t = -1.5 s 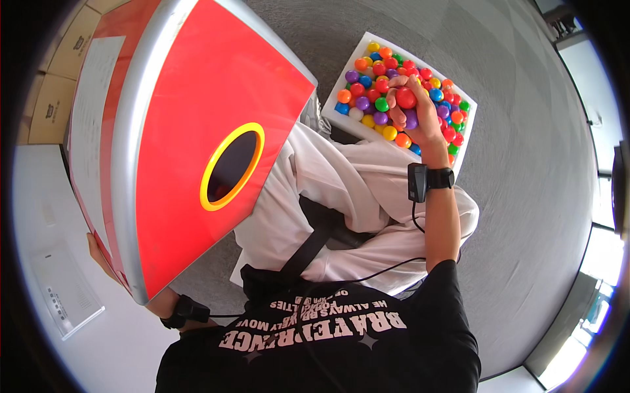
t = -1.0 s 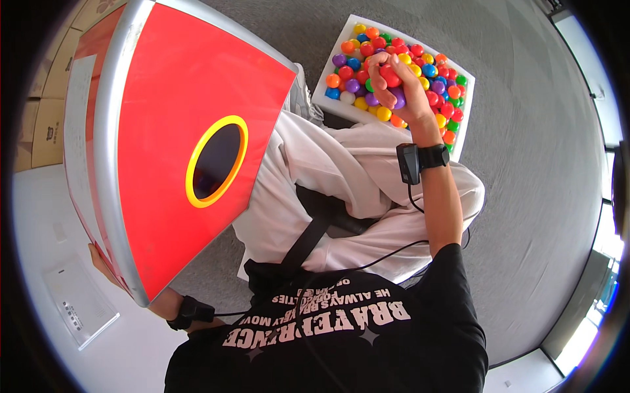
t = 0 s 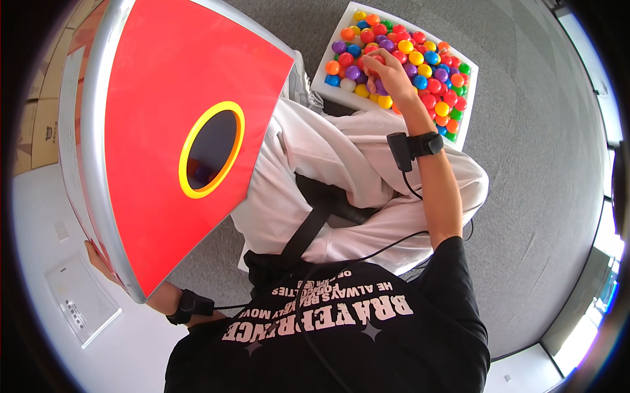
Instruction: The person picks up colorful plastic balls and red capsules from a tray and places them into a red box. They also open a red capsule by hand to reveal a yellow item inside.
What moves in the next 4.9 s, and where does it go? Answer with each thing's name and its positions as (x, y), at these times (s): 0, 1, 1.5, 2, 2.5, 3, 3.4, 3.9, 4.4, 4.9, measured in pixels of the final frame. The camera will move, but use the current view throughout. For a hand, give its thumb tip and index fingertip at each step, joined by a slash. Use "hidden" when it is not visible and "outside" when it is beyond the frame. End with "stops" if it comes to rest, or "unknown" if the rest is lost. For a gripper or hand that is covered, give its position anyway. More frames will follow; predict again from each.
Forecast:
red raffle box with yellow-rimmed hole: (165, 128) (171, 131) (177, 128) (177, 131) (174, 125) (158, 147) (163, 145) (170, 145) (169, 148) (169, 149)
left hand: (129, 241)/(90, 241) (124, 246)/(89, 242) (128, 232)/(93, 233) (114, 241)/(92, 238) (94, 232)/(105, 211) (97, 266)/(114, 233) (98, 262)/(117, 232) (100, 257)/(120, 229) (98, 261)/(116, 234) (95, 265)/(112, 234)
right hand: (364, 57)/(364, 61) (355, 92)/(348, 81) (375, 56)/(366, 37) (365, 38)/(357, 29) (264, 148)/(239, 150) (228, 160)/(223, 151) (241, 165)/(236, 156) (246, 166)/(241, 157) (241, 172)/(236, 162) (239, 172)/(236, 163)

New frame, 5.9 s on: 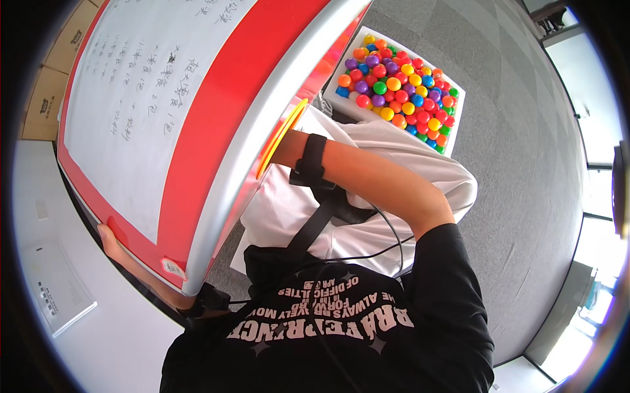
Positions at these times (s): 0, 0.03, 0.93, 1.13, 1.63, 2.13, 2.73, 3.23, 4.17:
red raffle box with yellow-rimmed hole: (202, 123) (202, 123) (194, 121) (193, 114) (189, 115) (204, 109) (202, 105) hidden hidden
left hand: (94, 224)/(112, 202) (94, 224)/(112, 202) (96, 228)/(103, 209) (116, 219)/(96, 206) (100, 207)/(107, 201) (137, 213)/(90, 206) (152, 214)/(92, 199) unknown
right hand: (259, 159)/(257, 151) (259, 159)/(257, 150) (253, 144)/(253, 138) (251, 152)/(247, 144) (429, 82)/(429, 76) (442, 88)/(445, 81) (435, 82)/(438, 78) (446, 77)/(444, 72) (456, 94)/(458, 92)

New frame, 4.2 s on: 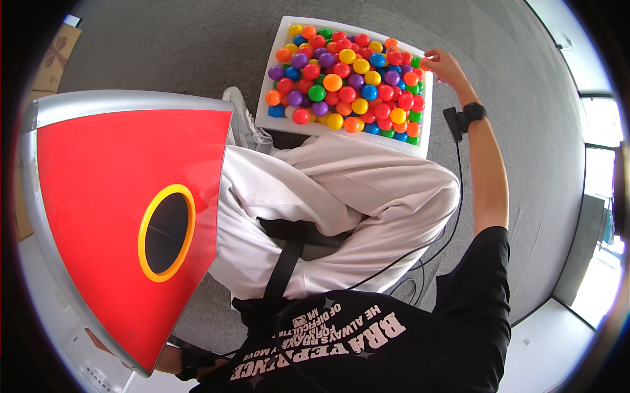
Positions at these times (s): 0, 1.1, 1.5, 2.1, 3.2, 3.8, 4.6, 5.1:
red raffle box with yellow-rimmed hole: hidden hidden hidden hidden hidden hidden (132, 212) (119, 228)
purple plastic ball: hidden (394, 27) (379, 36) stops
right hand: (422, 62)/(424, 57) (385, 30)/(391, 23) (374, 36)/(375, 31) (379, 34)/(370, 26) (296, 68)/(304, 53) (305, 62)/(299, 50) (242, 205)/(210, 216) (171, 214)/(165, 207)

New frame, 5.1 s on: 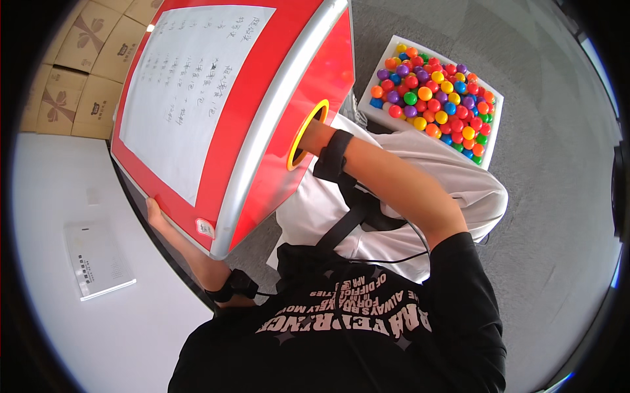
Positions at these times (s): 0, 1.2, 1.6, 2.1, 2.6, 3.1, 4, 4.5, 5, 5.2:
red raffle box with yellow-rimmed hole: (236, 118) (215, 143) (153, 153) (169, 124) (207, 61) (262, 69) (272, 62) (272, 62) (272, 45) (273, 42)
left hand: (144, 195)/(162, 173) (154, 218)/(162, 197) (129, 226)/(138, 197) (129, 188)/(149, 167) (162, 104)/(191, 96) (210, 76)/(240, 82) (325, 178)/(319, 145) (287, 75)/(272, 52) (295, 41)/(270, 15) (287, 40)/(268, 13)
right hand: (269, 142)/(264, 138) (314, 81)/(316, 46) (387, 22)/outside (248, 30)/outside (266, 8)/outside (312, 15)/outside (422, 177)/(406, 163) (446, 151)/(435, 145) (438, 160)/(427, 153) (434, 164)/(423, 154)

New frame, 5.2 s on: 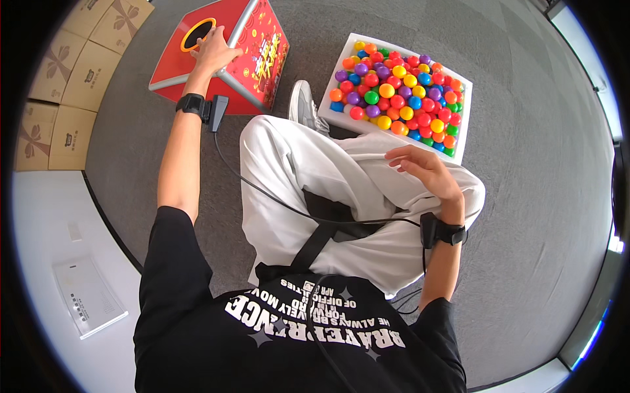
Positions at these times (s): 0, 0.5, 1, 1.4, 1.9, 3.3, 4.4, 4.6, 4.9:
red raffle box with yellow-rimmed hole: (226, 55) (231, 46) (235, 45) (234, 55) (238, 65) (270, 58) stops
red capsule ball: hidden hidden hidden hidden hidden hidden (447, 114) (431, 96) (399, 102)
left hand: (240, 50)/(221, 25) (246, 38)/(231, 12) (253, 57)/(232, 28) (239, 71)/(224, 42) (227, 84)/(216, 55) (385, 100)/(393, 101) (384, 97)/(390, 98) (391, 92)/(395, 92) (392, 83)/(403, 92)
right hand: (402, 165)/(390, 156) (402, 177)/(386, 159) (403, 187)/(384, 166) (400, 185)/(383, 165) (423, 145)/(413, 134) (439, 121)/(453, 108) (441, 117)/(451, 108) (429, 105)/(434, 91) (401, 112)/(399, 86)

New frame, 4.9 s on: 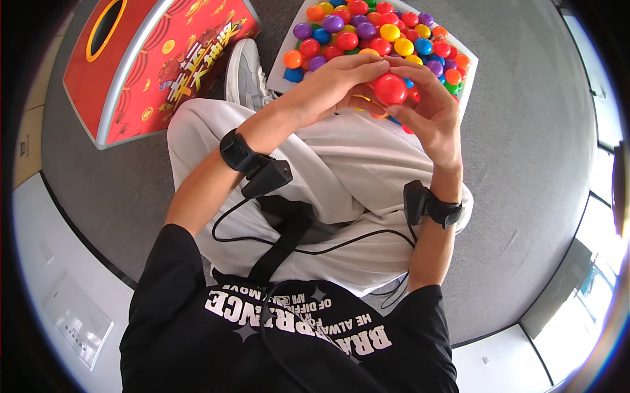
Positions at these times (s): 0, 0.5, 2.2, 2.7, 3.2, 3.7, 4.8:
red capsule ball: (390, 89) (381, 79) (392, 75) (381, 84) (380, 91) (376, 88) outside
red capsule ball: (412, 95) (419, 95) (416, 111) (407, 107) (406, 108) (401, 105) (407, 93)
left hand: (384, 61)/(395, 71) (387, 99)/(392, 60) (369, 66)/(394, 52) (375, 85)/(385, 69) (369, 91)/(373, 85) (364, 85)/(365, 83) outside
right hand: (390, 108)/(393, 67) (422, 83)/(408, 63) (432, 78)/(396, 90) (406, 72)/(390, 85) (401, 72)/(389, 87) (394, 76)/(390, 76) (391, 88)/(389, 63)

